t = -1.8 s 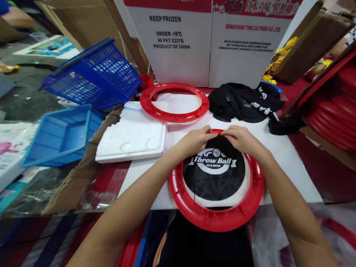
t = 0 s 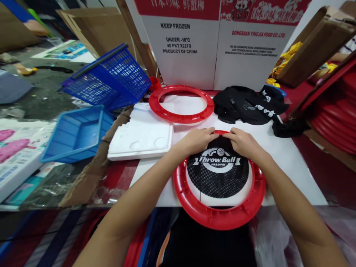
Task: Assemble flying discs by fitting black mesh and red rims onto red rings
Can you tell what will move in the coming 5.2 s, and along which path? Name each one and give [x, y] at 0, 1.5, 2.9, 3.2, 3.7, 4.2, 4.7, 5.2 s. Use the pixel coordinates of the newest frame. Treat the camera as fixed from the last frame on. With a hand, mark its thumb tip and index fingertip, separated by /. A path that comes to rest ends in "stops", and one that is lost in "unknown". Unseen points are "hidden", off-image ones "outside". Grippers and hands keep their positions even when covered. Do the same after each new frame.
red plastic ring: [219, 179] [219, 181] [216, 161] stops
black Throw Ball mesh: [218, 166] [217, 164] [216, 152] [215, 158] stops
left hand: [207, 139]/[217, 136] [206, 136]/[211, 137] [219, 172]/[219, 168] [213, 190]/[218, 191] [210, 192]/[217, 194] [209, 196]/[216, 201] [211, 194]/[216, 196] [215, 196]/[219, 197]
right hand: [232, 138]/[222, 135] [213, 132]/[215, 136] [226, 168]/[220, 166] [226, 189]/[221, 192] [229, 193]/[222, 198] stops

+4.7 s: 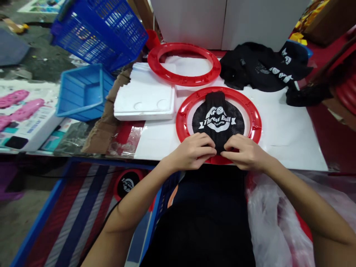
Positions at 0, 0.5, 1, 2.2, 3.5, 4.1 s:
red plastic ring: [219, 125] [218, 125] [216, 126] [224, 170] stops
black Throw Ball mesh: [217, 121] [218, 121] [216, 121] [226, 153] stops
left hand: [211, 153]/[216, 156] [215, 154]/[219, 156] [215, 153]/[218, 153] [233, 129]/[236, 129] [225, 120]/[230, 121] [224, 120]/[229, 120]
right hand: [229, 154]/[222, 157] [229, 155]/[221, 158] [225, 146]/[224, 144] [238, 128]/[234, 127] [234, 119]/[231, 121] [233, 121]/[231, 121]

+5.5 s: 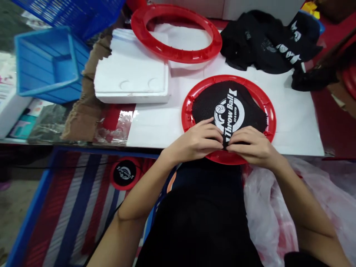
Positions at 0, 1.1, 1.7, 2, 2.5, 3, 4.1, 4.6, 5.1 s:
red plastic ring: [229, 119] [231, 121] [224, 156] [231, 161] [233, 160] [231, 158] [229, 157] [229, 158] [226, 154]
black Throw Ball mesh: [228, 115] [230, 116] [222, 151] [229, 155] [233, 152] [230, 151] [229, 151] [227, 151] [225, 147]
left hand: [219, 147]/[223, 151] [216, 151]/[216, 154] [222, 126]/[225, 114] [226, 131]/[221, 119] [225, 112]/[223, 115] [220, 107]/[219, 113] [228, 106]/[227, 110] [223, 108]/[222, 111] [223, 109]/[224, 108]
right hand: [235, 150]/[226, 153] [226, 159]/[221, 160] [242, 124]/[239, 113] [240, 129]/[239, 121] [251, 112]/[248, 114] [249, 110]/[247, 116] [239, 109]/[236, 113] [235, 107]/[235, 112] [241, 105]/[236, 107]

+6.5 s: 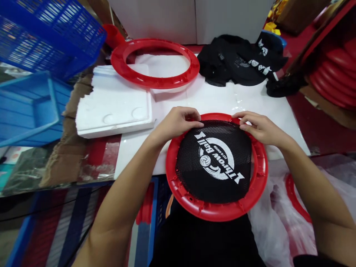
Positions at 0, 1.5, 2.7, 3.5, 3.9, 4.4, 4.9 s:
red plastic ring: [217, 167] [218, 169] [215, 179] [210, 183] [212, 183] [216, 179] [215, 179]
black Throw Ball mesh: [215, 162] [216, 165] [212, 173] [208, 176] [209, 176] [213, 172] [213, 172]
left hand: [205, 125]/[200, 125] [211, 136]/[215, 130] [208, 132]/[209, 132] [204, 131]/[205, 131] [204, 132]/[207, 134] [202, 129]/[209, 132] [214, 129]/[214, 132]
right hand: [241, 126]/[242, 130] [228, 138]/[222, 128] [234, 131]/[234, 136] [232, 135]/[230, 140] [236, 135]/[231, 139] [232, 130]/[230, 135] [223, 129]/[224, 132]

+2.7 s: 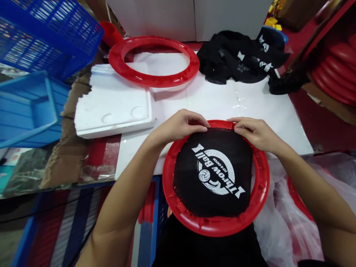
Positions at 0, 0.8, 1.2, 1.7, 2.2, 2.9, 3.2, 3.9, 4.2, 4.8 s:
red plastic ring: [216, 178] [212, 182] [214, 183] [218, 178] [216, 178] [216, 180] [211, 166] [213, 171] [217, 174] [216, 171]
black Throw Ball mesh: [214, 172] [209, 175] [211, 175] [215, 171] [214, 172] [215, 172] [211, 160] [214, 168] [217, 169] [217, 166]
left hand: [209, 130]/[210, 130] [205, 130]/[206, 130] [205, 131]/[208, 133] [203, 127]/[210, 131] [215, 128]/[215, 130] [209, 127]/[210, 130] [194, 115]/[193, 122] [205, 128]/[208, 130] [205, 122]/[207, 126] [206, 121]/[209, 122]
right hand: [236, 129]/[235, 135] [233, 134]/[232, 138] [238, 134]/[232, 137] [233, 128]/[231, 133] [225, 127]/[225, 130] [226, 125]/[223, 129] [232, 142]/[231, 136] [230, 133]/[232, 133] [240, 124]/[239, 129] [236, 123]/[235, 128]

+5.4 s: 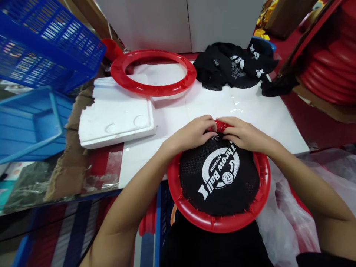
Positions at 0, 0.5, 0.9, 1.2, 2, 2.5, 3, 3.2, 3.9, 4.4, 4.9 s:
red plastic ring: [219, 176] [218, 178] [217, 178] [218, 177] [217, 176] [219, 168] [221, 177] [220, 178] [222, 175] [223, 177] [224, 185]
black Throw Ball mesh: [219, 172] [217, 172] [217, 172] [217, 172] [217, 171] [220, 165] [222, 173] [221, 173] [223, 170] [223, 172] [225, 180]
left hand: [216, 134]/[215, 134] [212, 126]/[217, 121] [210, 126]/[215, 127] [212, 129]/[221, 130] [214, 126]/[214, 130] [202, 133]/[198, 129] [215, 142]/[214, 136] [209, 129]/[210, 132] [211, 127]/[211, 129] [221, 136]/[223, 135] [225, 131]/[225, 133]
right hand: [225, 136]/[221, 137] [227, 127]/[226, 133] [224, 127]/[222, 130] [221, 124]/[221, 130] [218, 123]/[217, 127] [233, 142]/[233, 136] [230, 144]/[232, 139] [237, 137]/[237, 138] [240, 128]/[238, 132] [228, 141]/[220, 137] [234, 134]/[235, 137]

